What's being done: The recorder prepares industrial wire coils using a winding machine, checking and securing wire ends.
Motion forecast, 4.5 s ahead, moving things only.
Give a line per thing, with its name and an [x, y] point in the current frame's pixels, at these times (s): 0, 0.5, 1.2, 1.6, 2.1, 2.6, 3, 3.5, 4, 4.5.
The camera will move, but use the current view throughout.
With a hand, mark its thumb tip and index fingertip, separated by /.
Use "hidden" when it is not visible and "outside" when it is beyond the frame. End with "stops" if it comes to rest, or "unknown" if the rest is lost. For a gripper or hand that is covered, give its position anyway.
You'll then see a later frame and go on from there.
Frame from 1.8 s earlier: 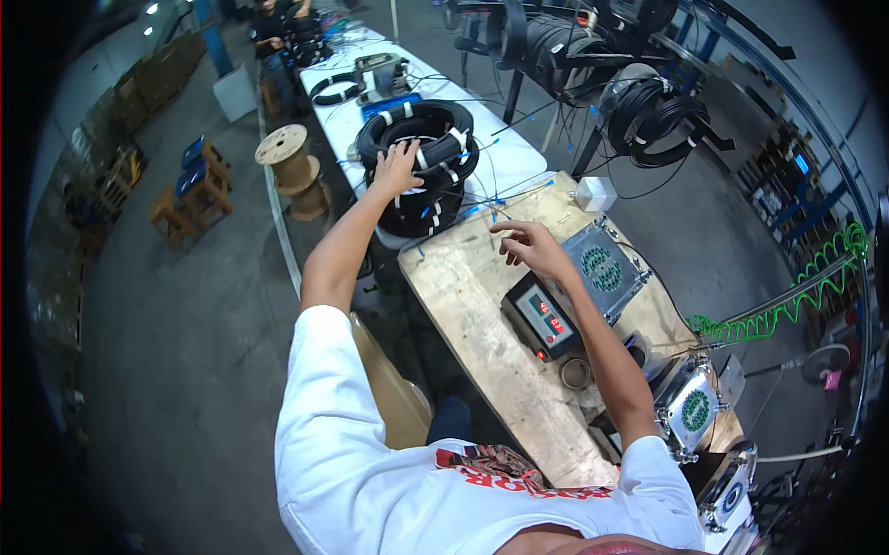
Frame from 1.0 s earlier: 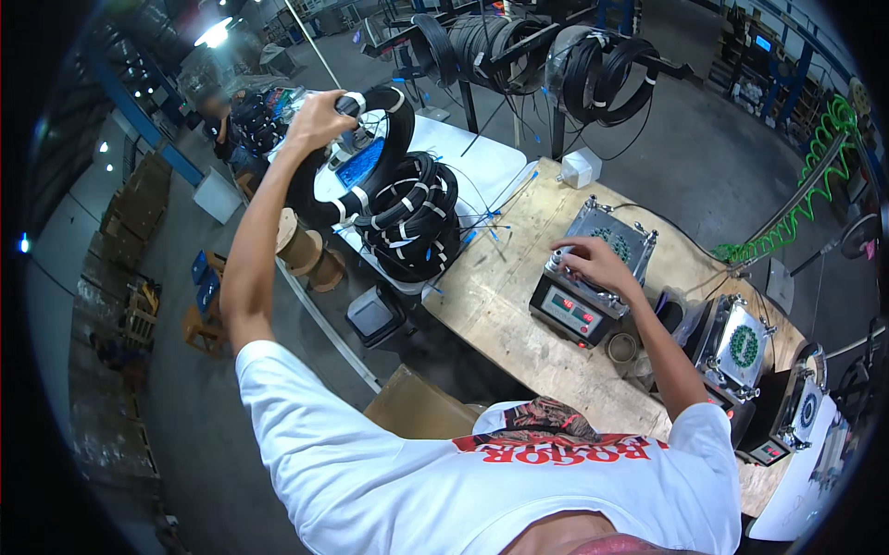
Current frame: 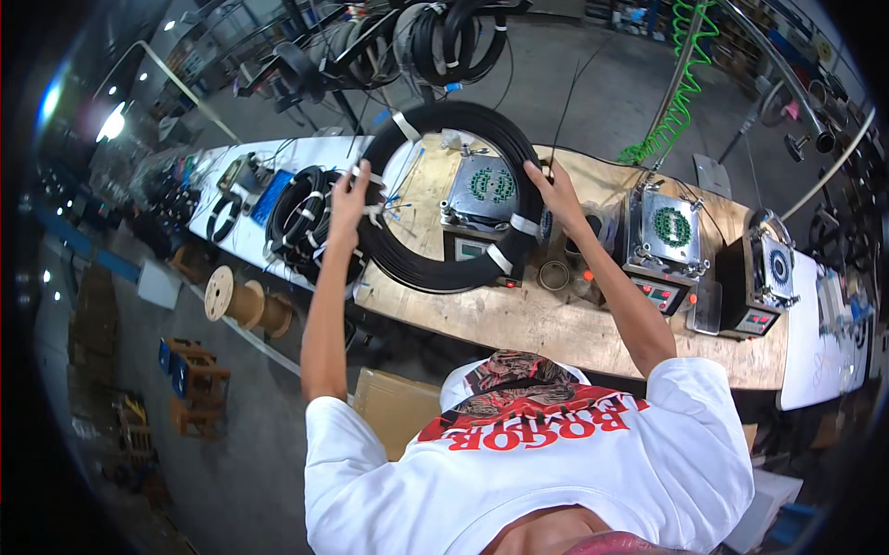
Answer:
black cable coil with white tape: [447, 197] [493, 237] stops
cable end with blue connector: hidden hidden [461, 175] [470, 133] [462, 192] [472, 221] [479, 219] [483, 230] [468, 218] [480, 225]
cable end with blue connector: hidden [620, 68] [709, 184] [529, 125] [475, 198] [473, 222] [479, 221] [484, 231] [470, 226] [480, 234]
left hand: [365, 165]/[374, 171] [431, 212]/[436, 211] [455, 176]/[457, 177] [458, 145]/[465, 143] [455, 202]/[466, 199] [466, 228]/[469, 222] [474, 229]/[485, 216] [478, 237]/[485, 228] [464, 225]/[469, 218] [474, 232]/[484, 224]
right hand: [529, 164]/[532, 168] [555, 235]/[566, 233] [569, 229]/[576, 223] [537, 131]/[537, 117] [474, 205]/[474, 195] [473, 231]/[474, 217] [478, 229]/[480, 219] [489, 236]/[490, 233] [537, 228]/[538, 227] [486, 236]/[485, 223]

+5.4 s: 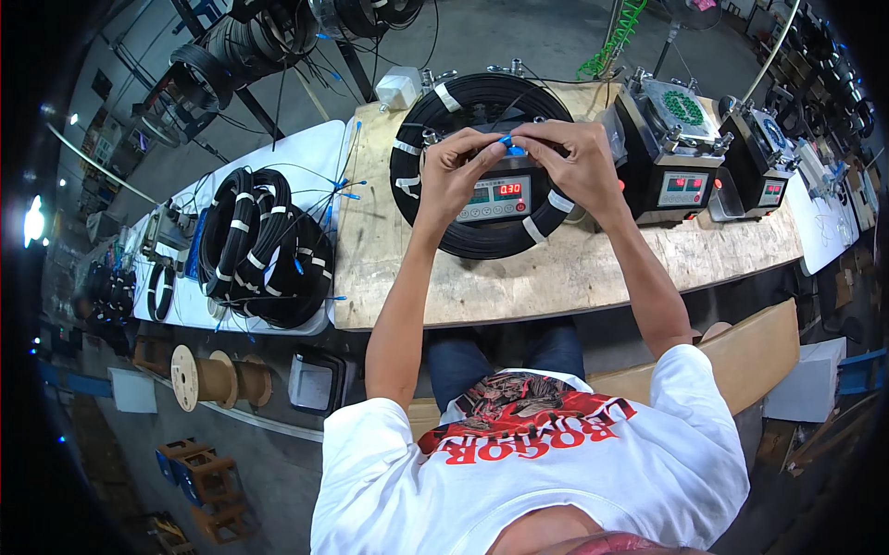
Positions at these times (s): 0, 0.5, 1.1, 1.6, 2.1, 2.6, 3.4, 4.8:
cable end with blue connector: [506, 142] [483, 157] [463, 162] [470, 155] [479, 153] [469, 151] [465, 166] [503, 127]
cable end with blue connector: [515, 150] [494, 169] [470, 172] [480, 167] [490, 167] [505, 147] [529, 169] [558, 142]
left hand: [501, 151]/[505, 137] [479, 163]/[481, 152] [462, 168]/[463, 157] [471, 160]/[473, 148] [476, 161]/[480, 148] [466, 156]/[474, 142] [468, 176]/[473, 157] [481, 149]/[491, 147]
right hand: [525, 140]/[517, 129] [604, 179]/[600, 177] [735, 199]/[734, 192] [718, 177]/[717, 167] [491, 186]/[496, 158] [498, 159]/[505, 141] [482, 178]/[476, 153] [514, 126]/[502, 115]

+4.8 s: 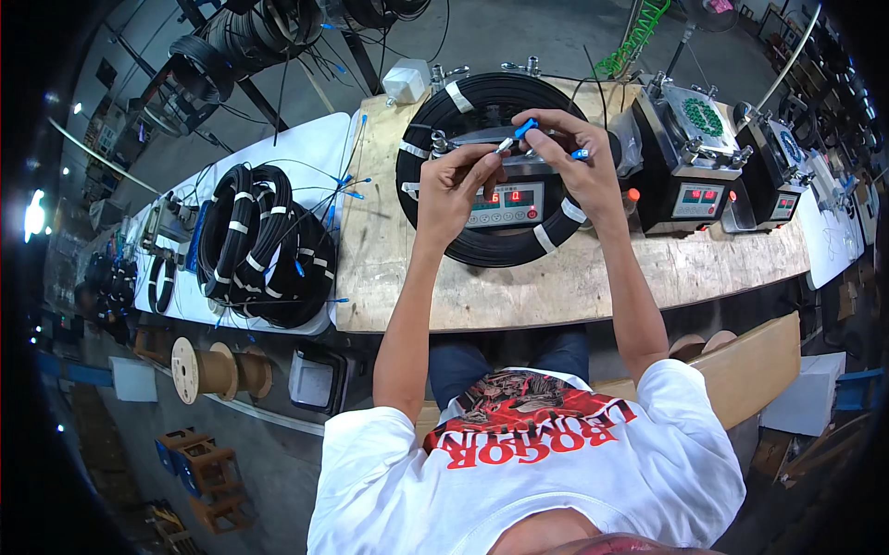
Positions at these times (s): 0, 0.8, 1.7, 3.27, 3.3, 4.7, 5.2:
cable end with blue connector: [520, 133] [518, 137] [510, 140] [511, 128] [512, 128] [522, 104] [428, 0]
cable end with blue connector: [579, 154] [574, 160] [566, 159] [566, 141] [566, 141] [556, 133] [514, 12]
left hand: [495, 156]/[505, 154] [495, 156]/[507, 155] [490, 157]/[504, 166] [503, 139]/[499, 140] [503, 139]/[499, 140] [500, 123]/[501, 120] [428, 12]/[428, 11]
right hand: [532, 133]/[519, 121] [526, 145]/[517, 135] [518, 142]/[503, 136] [523, 123]/[520, 123] [522, 124]/[520, 124] [511, 114]/[518, 105] [508, 27]/[511, 7]

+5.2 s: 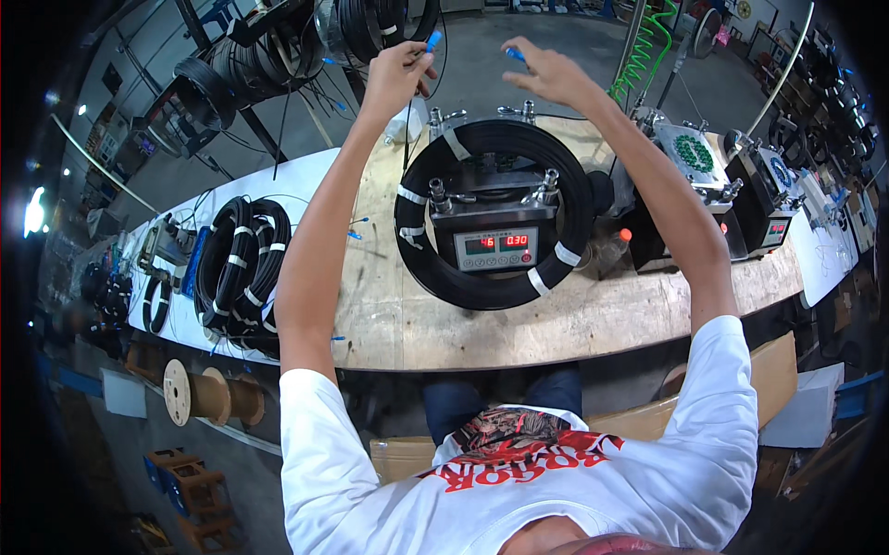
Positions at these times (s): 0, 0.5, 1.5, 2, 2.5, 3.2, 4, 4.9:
cable end with blue connector: [432, 42] [464, 85] [478, 126] [472, 123] [477, 120] [479, 132] hidden hidden
cable end with blue connector: [515, 54] [501, 90] [504, 129] [498, 129] [497, 127] [496, 123] hidden hidden
left hand: [431, 53]/[432, 52] [456, 84]/[455, 87] [458, 125]/[464, 119] [461, 124]/[455, 125] [469, 122]/[465, 121] [472, 129]/[474, 126] [482, 130]/[485, 125] [473, 110]/[465, 91]
right hand: [508, 71]/[512, 49] [505, 94]/[504, 86] [511, 129]/[513, 122] [514, 122]/[511, 121] [502, 128]/[500, 122] [509, 169]/[511, 124] [511, 162]/[515, 123] [530, 101]/[539, 113]

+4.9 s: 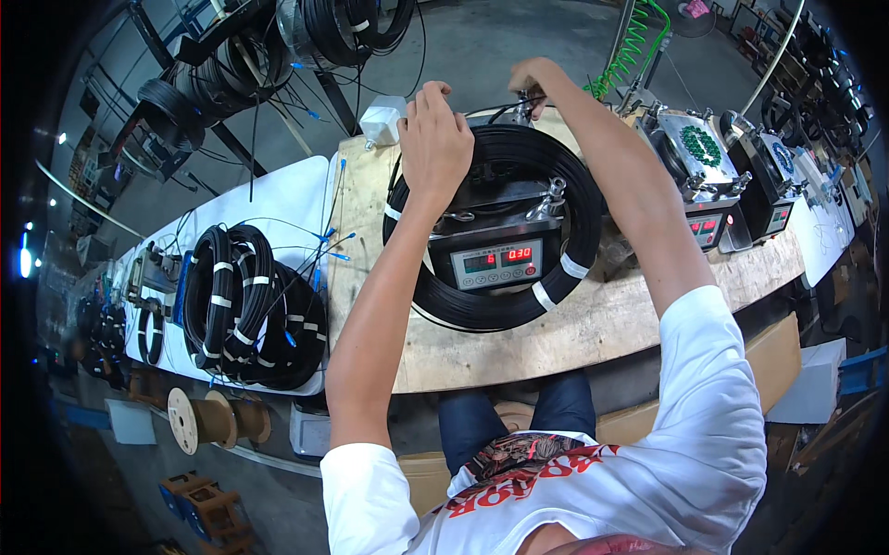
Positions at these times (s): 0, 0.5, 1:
right hand: [514, 95]/[525, 107] [525, 90]/[519, 92] [517, 100]/[500, 96]

